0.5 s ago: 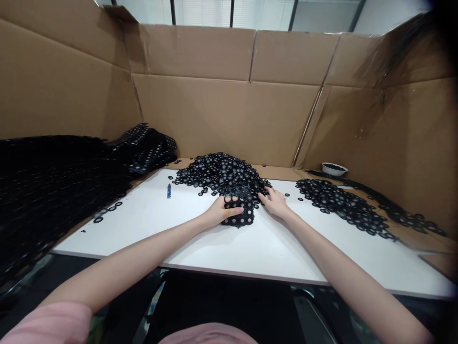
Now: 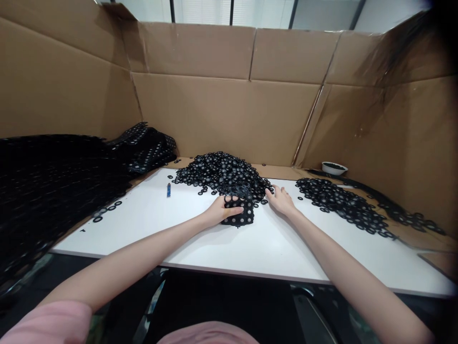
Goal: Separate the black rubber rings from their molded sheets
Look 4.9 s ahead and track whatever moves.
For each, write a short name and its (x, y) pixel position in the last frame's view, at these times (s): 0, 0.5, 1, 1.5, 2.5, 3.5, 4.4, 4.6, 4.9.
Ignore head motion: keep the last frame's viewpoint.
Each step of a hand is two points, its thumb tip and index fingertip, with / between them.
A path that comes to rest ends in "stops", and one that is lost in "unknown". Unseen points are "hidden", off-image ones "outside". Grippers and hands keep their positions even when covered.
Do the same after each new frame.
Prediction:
left hand: (246, 210)/(247, 205) (246, 210)/(247, 204) (246, 211)/(246, 206) (246, 211)/(242, 213) (246, 212)/(242, 220) stops
right hand: (266, 189)/(272, 185) (255, 189)/(256, 181) (251, 196)/(250, 179) (246, 197)/(244, 190) (239, 204)/(238, 207) (240, 202)/(238, 208) (242, 199)/(243, 202) stops

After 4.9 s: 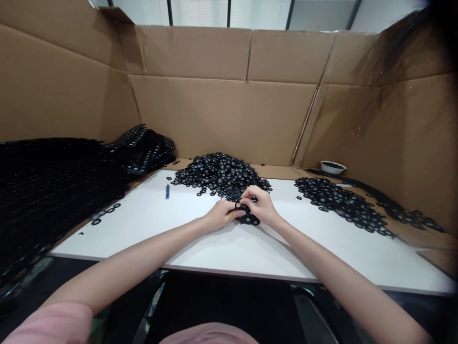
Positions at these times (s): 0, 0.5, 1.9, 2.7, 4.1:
left hand: (245, 213)/(239, 220) (245, 211)/(237, 219) (247, 209)/(239, 217) (242, 208)/(243, 209) (246, 214)/(246, 210)
right hand: (243, 198)/(244, 203) (246, 195)/(247, 198) (249, 192)/(250, 195) (255, 187)/(256, 190) (245, 201)/(242, 207)

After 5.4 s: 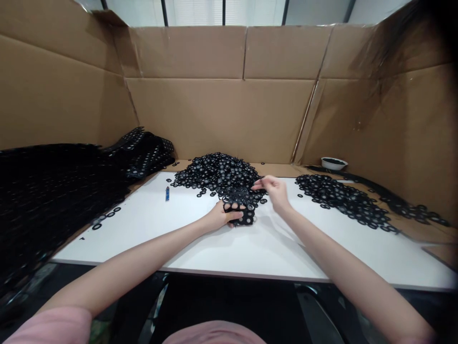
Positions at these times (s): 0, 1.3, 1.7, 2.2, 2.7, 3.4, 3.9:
black perforated rubber sheet: (240, 209) (243, 199) (245, 203) (245, 202) (243, 197) (240, 203) (239, 203)
left hand: (248, 212)/(246, 208) (246, 208)/(243, 213) (249, 215)/(243, 220) (245, 210)/(241, 217) stops
right hand: (263, 177)/(257, 186) (250, 192)/(246, 183) (237, 208)/(236, 200) (239, 207)/(237, 196) (243, 203)/(241, 191) (240, 209)/(238, 198) (241, 207)/(236, 201)

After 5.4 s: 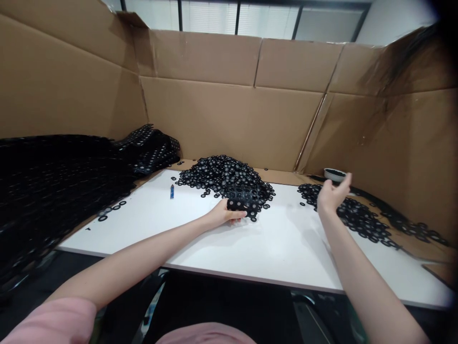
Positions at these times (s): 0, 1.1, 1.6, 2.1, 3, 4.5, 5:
black perforated rubber sheet: (243, 204) (243, 205) (245, 207) (245, 206) (237, 207) (243, 213) (245, 214)
right hand: (326, 181)/(345, 172) (254, 199)/(245, 196) (336, 256)/(339, 254) unknown

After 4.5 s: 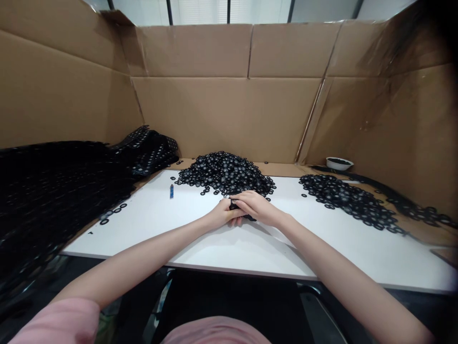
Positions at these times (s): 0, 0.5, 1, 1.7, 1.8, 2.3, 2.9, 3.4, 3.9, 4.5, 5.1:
black perforated rubber sheet: (242, 209) (244, 210) (244, 210) (245, 204) (244, 204) (238, 197) (237, 199) (239, 200) (243, 204) (241, 198) (243, 196)
left hand: (250, 212)/(244, 219) (250, 212)/(243, 220) (249, 212)/(241, 222) (250, 211)/(250, 213) (250, 210)/(250, 210) (243, 201)/(243, 202) (245, 205)/(239, 213) (249, 208)/(240, 215) (251, 215)/(250, 213) (247, 207)/(242, 211) (245, 201)/(241, 210)
right hand: (236, 202)/(228, 202) (242, 194)/(231, 207) (240, 195)/(232, 204) unknown

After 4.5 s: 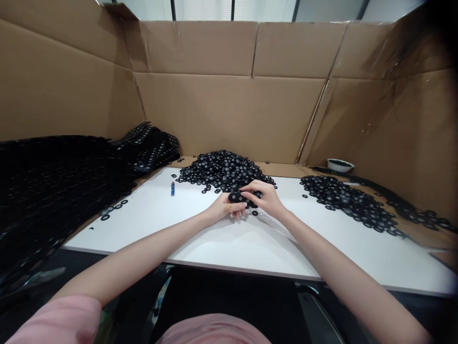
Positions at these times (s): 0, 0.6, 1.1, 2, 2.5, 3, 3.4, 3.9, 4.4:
left hand: (249, 205)/(244, 210) (247, 199)/(242, 208) (246, 201)/(242, 208) (246, 201)/(244, 208) (246, 201)/(242, 208) (245, 201)/(243, 206) (244, 196)/(239, 204) stops
right hand: (242, 193)/(240, 193) (247, 191)/(242, 192) (241, 201)/(243, 196) (242, 198)/(242, 201) (242, 196)/(243, 204) (248, 186)/(247, 194) (249, 188)/(248, 194) (247, 190)/(242, 192) (244, 193)/(239, 192)

